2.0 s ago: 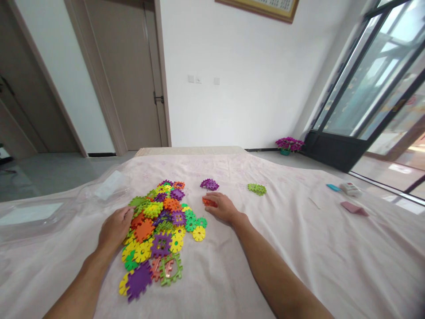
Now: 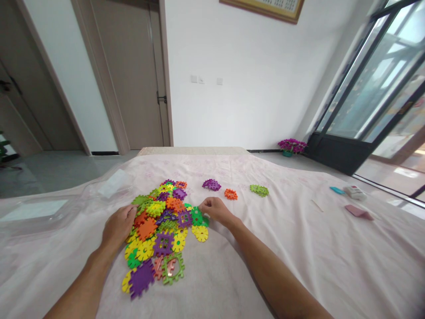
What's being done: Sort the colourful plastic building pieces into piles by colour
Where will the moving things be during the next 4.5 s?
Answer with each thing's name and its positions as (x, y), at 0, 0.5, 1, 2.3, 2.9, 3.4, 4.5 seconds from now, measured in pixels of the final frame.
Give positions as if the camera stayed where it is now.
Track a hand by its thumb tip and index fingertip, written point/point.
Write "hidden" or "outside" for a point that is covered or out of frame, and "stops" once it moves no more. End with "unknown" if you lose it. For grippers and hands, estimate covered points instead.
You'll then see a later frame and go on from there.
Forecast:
green snowflake disc: (197, 214) (209, 199) stops
green snowflake disc: (203, 222) (203, 222) (200, 219) (205, 207) (214, 201) stops
purple square frame piece: (185, 219) (185, 219) (185, 219) (185, 219) (185, 219) (185, 219) (192, 232)
green snowflake disc: (190, 215) (190, 215) (190, 215) (190, 215) (190, 215) (191, 214) (193, 227)
right hand: (200, 208)/(203, 213) (212, 200)/(211, 201) (208, 227)/(207, 219) (206, 210)/(207, 208) (194, 220)/(190, 209) (194, 220)/(193, 213) (199, 226)/(194, 224)

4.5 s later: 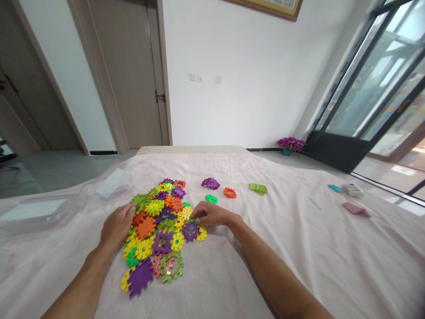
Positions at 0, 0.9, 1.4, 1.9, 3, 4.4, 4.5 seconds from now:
purple square frame piece: (191, 230) (205, 197) (208, 186) stops
green snowflake disc: (192, 227) (192, 227) (192, 227) (192, 227) (208, 200) stops
yellow snowflake disc: (202, 234) (202, 234) (202, 234) (202, 234) (202, 234) (206, 222) (213, 218)
right hand: (198, 224)/(192, 223) (208, 196)/(211, 195) unknown

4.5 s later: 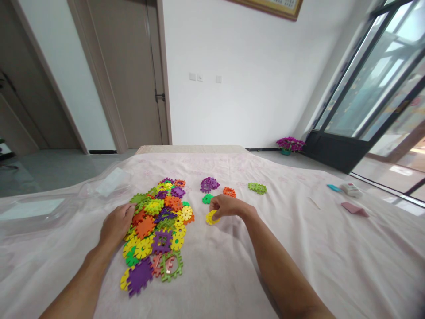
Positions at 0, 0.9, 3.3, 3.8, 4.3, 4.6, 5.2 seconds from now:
orange square piece: (229, 192) (229, 192) (229, 192) (237, 184) stops
green snowflake disc: (208, 198) (208, 198) (208, 198) (208, 198) (209, 199) (216, 194) (217, 193)
green snowflake disc: (212, 199) (212, 199) (212, 199) (212, 199) (217, 197) (220, 195) (221, 195)
green snowflake disc: (207, 199) (207, 199) (207, 199) (207, 199) (206, 200) (214, 195) (212, 195)
yellow snowflake disc: (186, 213) (186, 213) (245, 200) stops
right hand: (215, 220)/(212, 214) (187, 218)/(190, 211) (212, 184)/(211, 188) (234, 190)/(233, 193) (209, 204)/(203, 200) (219, 197)/(213, 192) (212, 214)/(209, 215)

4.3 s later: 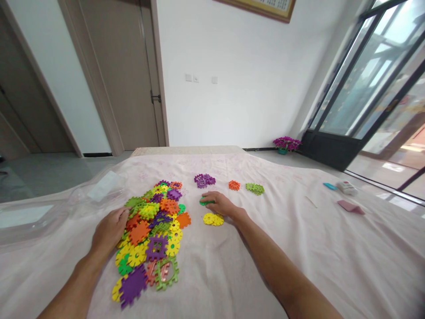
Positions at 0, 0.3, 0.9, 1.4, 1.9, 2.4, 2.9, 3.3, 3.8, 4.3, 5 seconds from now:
green snowflake disc: (206, 201) (213, 195) (213, 195) (213, 195) (213, 195) hidden hidden hidden hidden hidden hidden
green snowflake disc: (203, 202) (211, 196) stops
heap of mixed colourful pieces: (151, 233) (151, 233) (151, 233) (151, 233) (151, 233) (150, 233) (154, 223) stops
lime green square frame piece: (167, 272) (167, 272) (167, 272) (167, 272) (167, 272) (167, 272) (195, 233) (200, 216) (203, 215) (234, 188) (249, 186)
solid purple square piece: (133, 286) (133, 286) (133, 286) (133, 286) (133, 286) (138, 285) (149, 271) (160, 255) (182, 227) stops
left hand: (127, 210)/(131, 209) (127, 210)/(131, 209) (128, 210)/(131, 210) (128, 210)/(131, 209) (126, 209)/(130, 207) (149, 279)/(164, 246) (187, 240)/(195, 219) (185, 209)/(186, 194) (125, 211)/(127, 209) stops
right hand: (206, 206)/(200, 202) (217, 198)/(210, 193) (209, 216)/(206, 217) (234, 198)/(233, 198) (217, 200)/(216, 194) (212, 206)/(207, 201) (213, 201)/(212, 191) (214, 201)/(212, 201) (201, 217)/(202, 210) (236, 187)/(237, 189) (210, 204)/(207, 197)

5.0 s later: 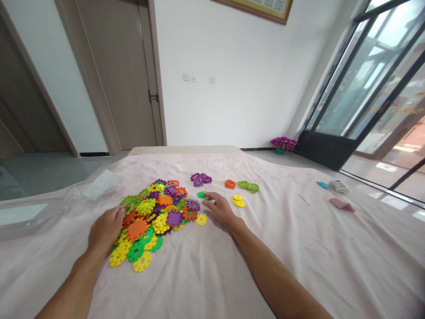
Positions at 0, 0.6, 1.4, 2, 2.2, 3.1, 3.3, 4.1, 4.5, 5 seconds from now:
purple square frame piece: (193, 205) (204, 197) (208, 184) stops
lime green square frame piece: hidden (186, 203) (186, 203) (192, 203) (194, 205) (248, 185) (257, 191) stops
yellow snowflake disc: (201, 219) (201, 219) (201, 219) (201, 219) (201, 219) (201, 219) (201, 219) (216, 201) (226, 200) (237, 198)
right hand: (205, 202)/(203, 196) (211, 195)/(211, 203) (194, 208)/(189, 203) (196, 211)/(196, 208) (197, 211)/(192, 209) (241, 187)/(244, 179) (217, 193)/(214, 191) (218, 197)/(216, 198) (224, 194)/(221, 193) (194, 215)/(191, 213)

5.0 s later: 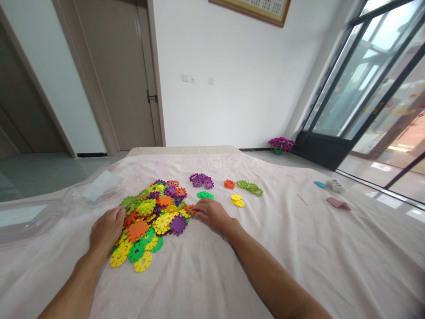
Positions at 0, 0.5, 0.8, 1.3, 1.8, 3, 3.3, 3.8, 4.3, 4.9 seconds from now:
orange square frame piece: (191, 210) (213, 190) (232, 185) stops
green snowflake disc: hidden (193, 212) (193, 212) (193, 212) (199, 202) (208, 193) stops
yellow snowflake disc: hidden (185, 214) (185, 214) (185, 214) (185, 214) (197, 203) (222, 190) (232, 199) stops
solid purple square piece: (178, 225) (178, 225) (178, 225) (178, 225) (178, 225) (178, 225) (178, 225) (178, 225) (178, 226) (201, 202)
right hand: (194, 215)/(191, 213) (218, 189)/(217, 197) (222, 188)/(224, 186) (200, 206)/(198, 201) (201, 203)/(201, 209) (202, 201)/(200, 206) (227, 190)/(225, 194) (233, 190)/(232, 196) (178, 243)/(176, 215) (200, 203)/(201, 207)

